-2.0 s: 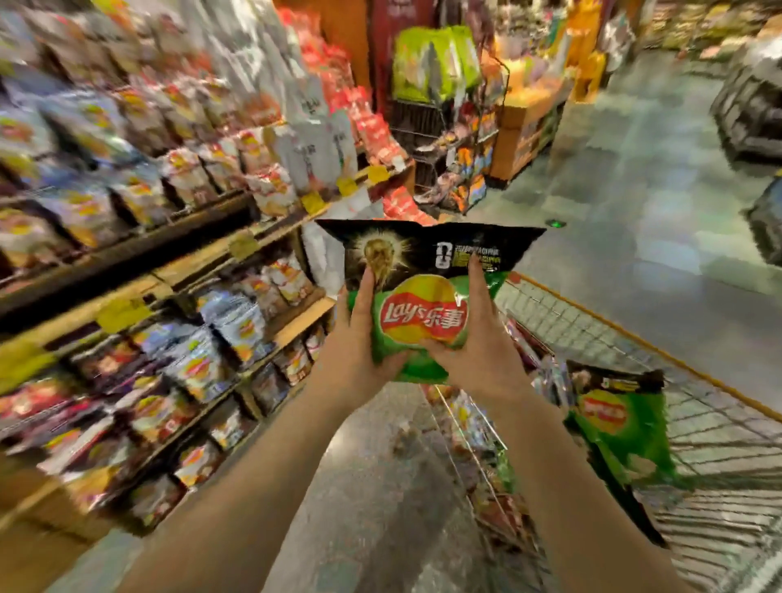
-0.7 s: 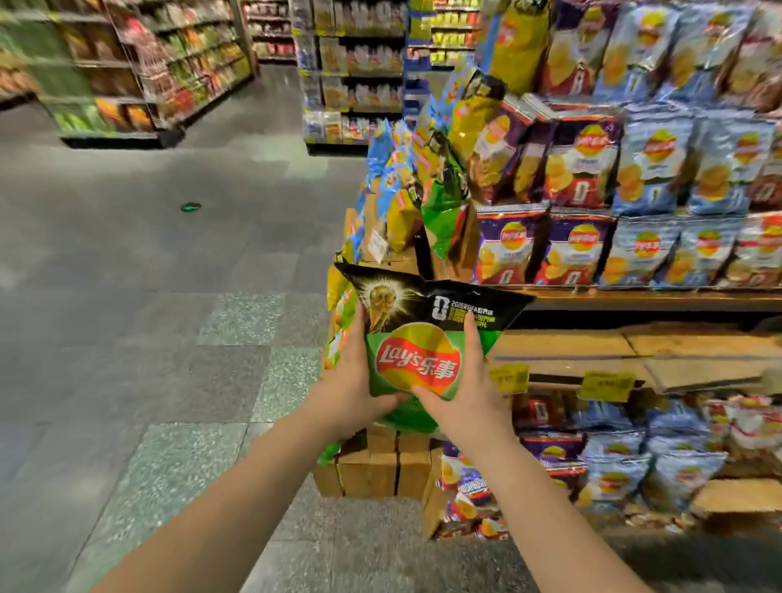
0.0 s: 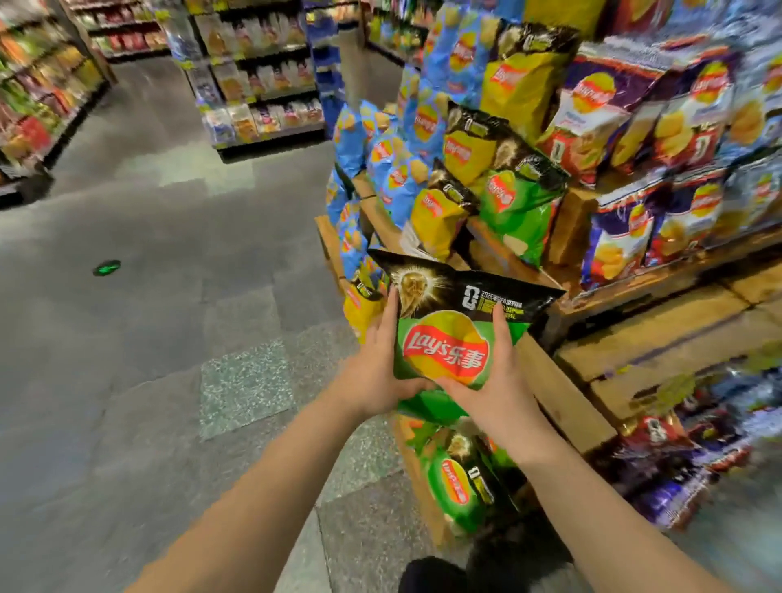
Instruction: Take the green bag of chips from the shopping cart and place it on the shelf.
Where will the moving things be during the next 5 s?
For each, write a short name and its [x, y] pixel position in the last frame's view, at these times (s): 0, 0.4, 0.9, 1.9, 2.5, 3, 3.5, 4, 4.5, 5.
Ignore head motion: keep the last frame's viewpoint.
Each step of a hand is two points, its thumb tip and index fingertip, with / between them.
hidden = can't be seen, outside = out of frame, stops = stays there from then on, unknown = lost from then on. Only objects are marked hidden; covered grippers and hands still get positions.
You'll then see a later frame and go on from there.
green Lay's chip bag: [450, 336] [432, 251] [488, 254] [476, 263] [469, 257] stops
left hand: [436, 379]/[387, 283] [402, 264]/[384, 188] [445, 229]/[461, 192] [444, 222]/[458, 207] [472, 244]/[499, 223] [510, 444]/[591, 428] outside unknown
right hand: [433, 378]/[498, 298] [403, 270]/[465, 227] [454, 250]/[504, 218] [462, 263]/[495, 238] [471, 247]/[501, 244] [530, 472]/[599, 488] outside unknown

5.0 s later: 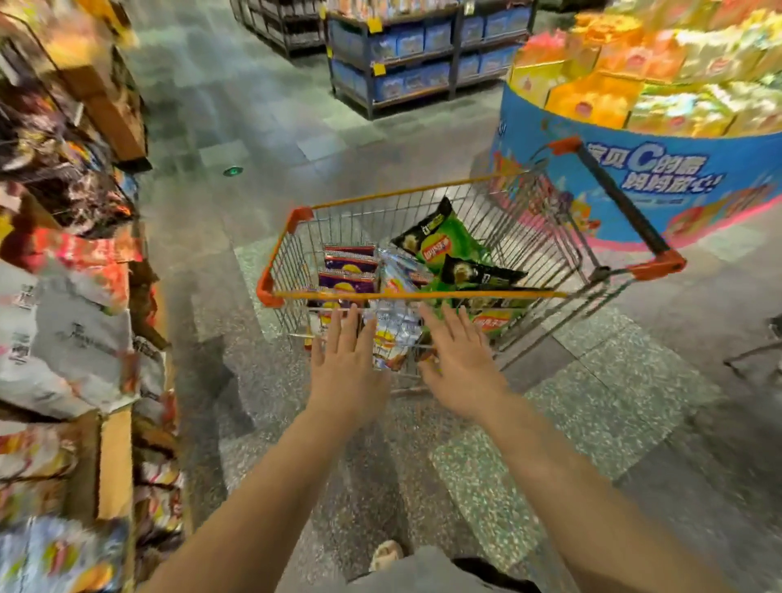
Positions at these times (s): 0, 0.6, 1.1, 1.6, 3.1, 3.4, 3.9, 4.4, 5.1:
green Lay's chip bag: [437, 238] [437, 238] [436, 238] [440, 239] outside outside hidden hidden hidden
left hand: [387, 358]/[369, 306] [437, 250]/[424, 223] [430, 264]/[428, 228] [444, 253]/[432, 217] outside unknown
right hand: [420, 355]/[425, 295] [468, 221]/[459, 185] [464, 244]/[449, 215] [456, 243]/[455, 210] outside/[516, 545] unknown

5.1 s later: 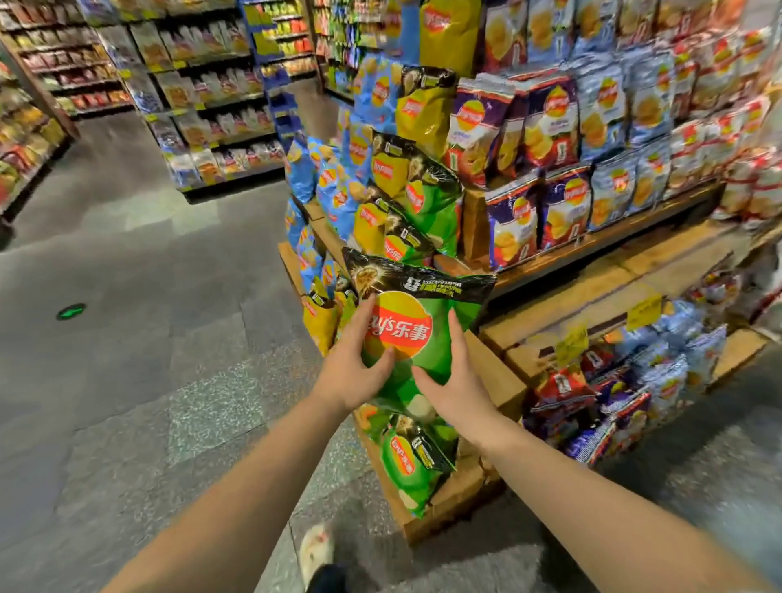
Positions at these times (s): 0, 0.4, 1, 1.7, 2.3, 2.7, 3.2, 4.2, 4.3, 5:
green Lay's chip bag: [409, 333] [448, 310] [465, 333] [450, 318] [450, 318] [450, 318] hidden hidden hidden hidden
left hand: [394, 347]/[371, 291] [410, 278]/[416, 246] [426, 304]/[439, 273] [457, 323]/[465, 287] [540, 396]/[568, 349] outside outside unknown
right hand: [411, 365]/[451, 305] [417, 297]/[459, 265] [450, 317]/[477, 296] [473, 328]/[500, 313] [554, 411]/[600, 398] outside outside unknown

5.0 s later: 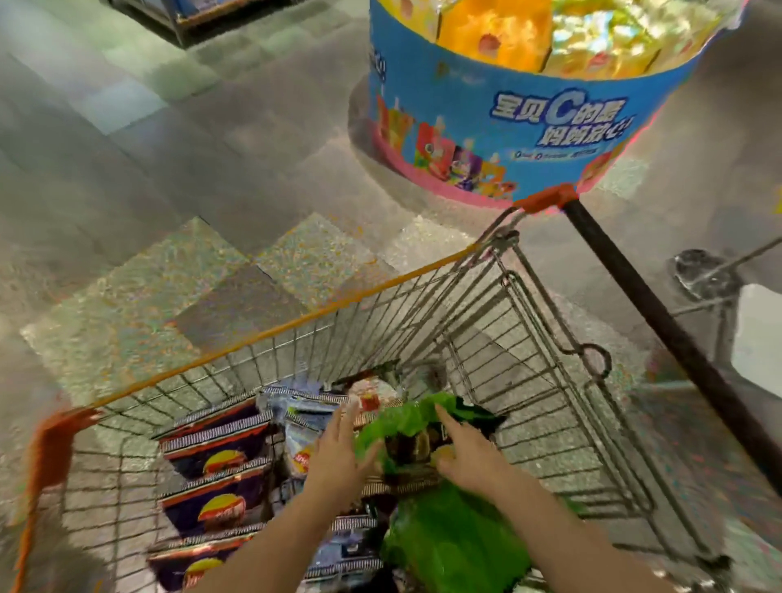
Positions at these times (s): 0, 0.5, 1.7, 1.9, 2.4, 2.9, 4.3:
green Lay's chip bag: [422, 430] [412, 390] [435, 411] [517, 488] hidden hidden hidden
left hand: [379, 436]/[352, 394] [404, 437]/[365, 370] [424, 428]/[347, 324] [502, 575]/[453, 438] unknown
right hand: [432, 456]/[436, 403] [401, 397]/[413, 349] [433, 456]/[519, 369] [515, 526]/[645, 431] unknown

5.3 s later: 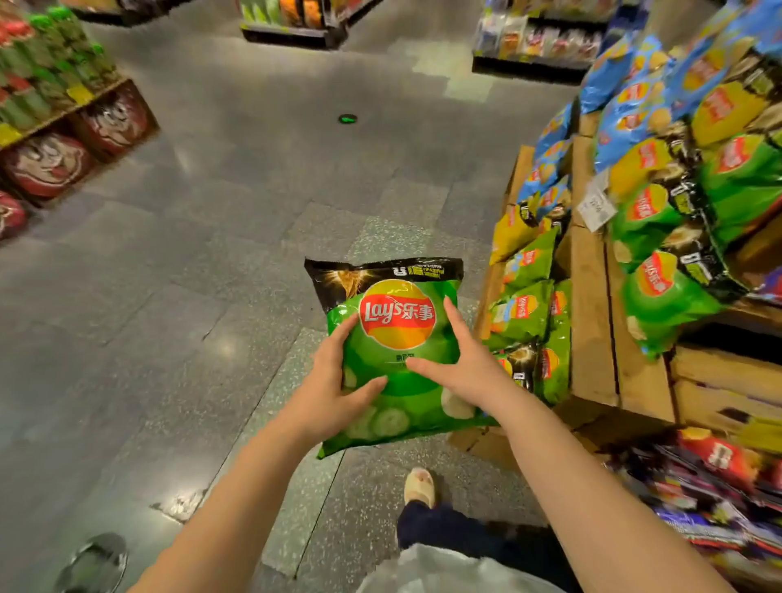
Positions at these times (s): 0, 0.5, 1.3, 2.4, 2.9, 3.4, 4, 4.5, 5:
green Lay's chip bag: [393, 348] [457, 197] [571, 172] [615, 245] [612, 240] [612, 240] [612, 240] hidden hidden
left hand: [387, 379]/[356, 310] [447, 208]/[442, 155] [538, 169]/[562, 110] [595, 212]/[629, 204] [588, 197]/[619, 178] [563, 214]/[605, 214] [430, 298]/[458, 325] [410, 501]/[449, 574] outside
right hand: [403, 357]/[445, 291] [464, 198]/[510, 168] [553, 169]/[624, 182] [584, 228]/[600, 260] [583, 225]/[607, 260] [567, 218]/[592, 239] [426, 306]/[427, 339] [391, 505]/[387, 572] outside

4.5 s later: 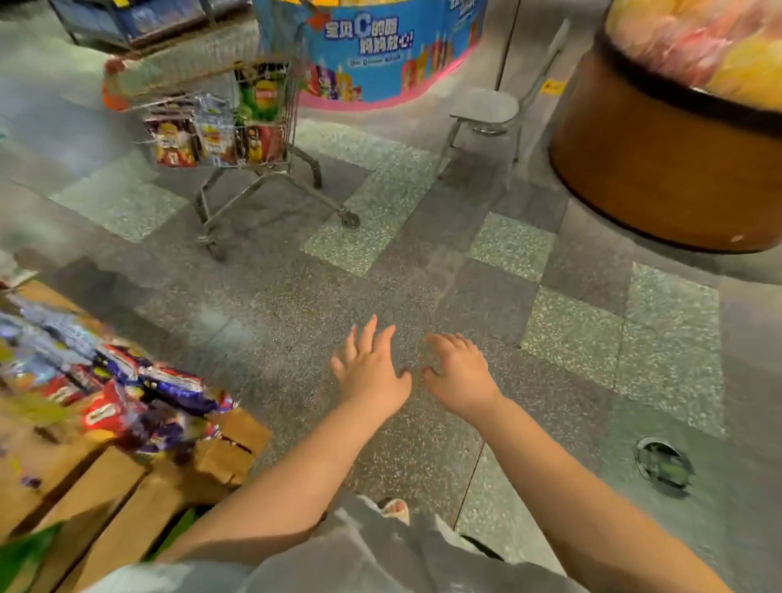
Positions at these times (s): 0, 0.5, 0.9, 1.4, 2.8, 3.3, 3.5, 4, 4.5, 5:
green Lay's chip bag: [262, 92] [262, 92] [262, 92] [262, 92] [256, 90] [258, 106] [258, 108] [251, 99] [182, 16] [106, 6]
left hand: [405, 364]/[387, 318] [421, 222]/[400, 192] [320, 182]/[294, 168] [276, 104]/[255, 87] [229, 75]/[219, 70] [245, 86]/[222, 93] [251, 92]/[226, 96] [245, 85]/[225, 79] [199, 35]/[159, 13] [150, 35]/[96, 0]
right hand: [421, 364]/[427, 329] [432, 216]/[432, 204] [332, 182]/[327, 174] [280, 97]/[280, 88] [247, 66]/[246, 62] [264, 91]/[264, 72] [259, 98]/[259, 77] [252, 93]/[251, 71] [200, 26]/outside [146, 27]/outside

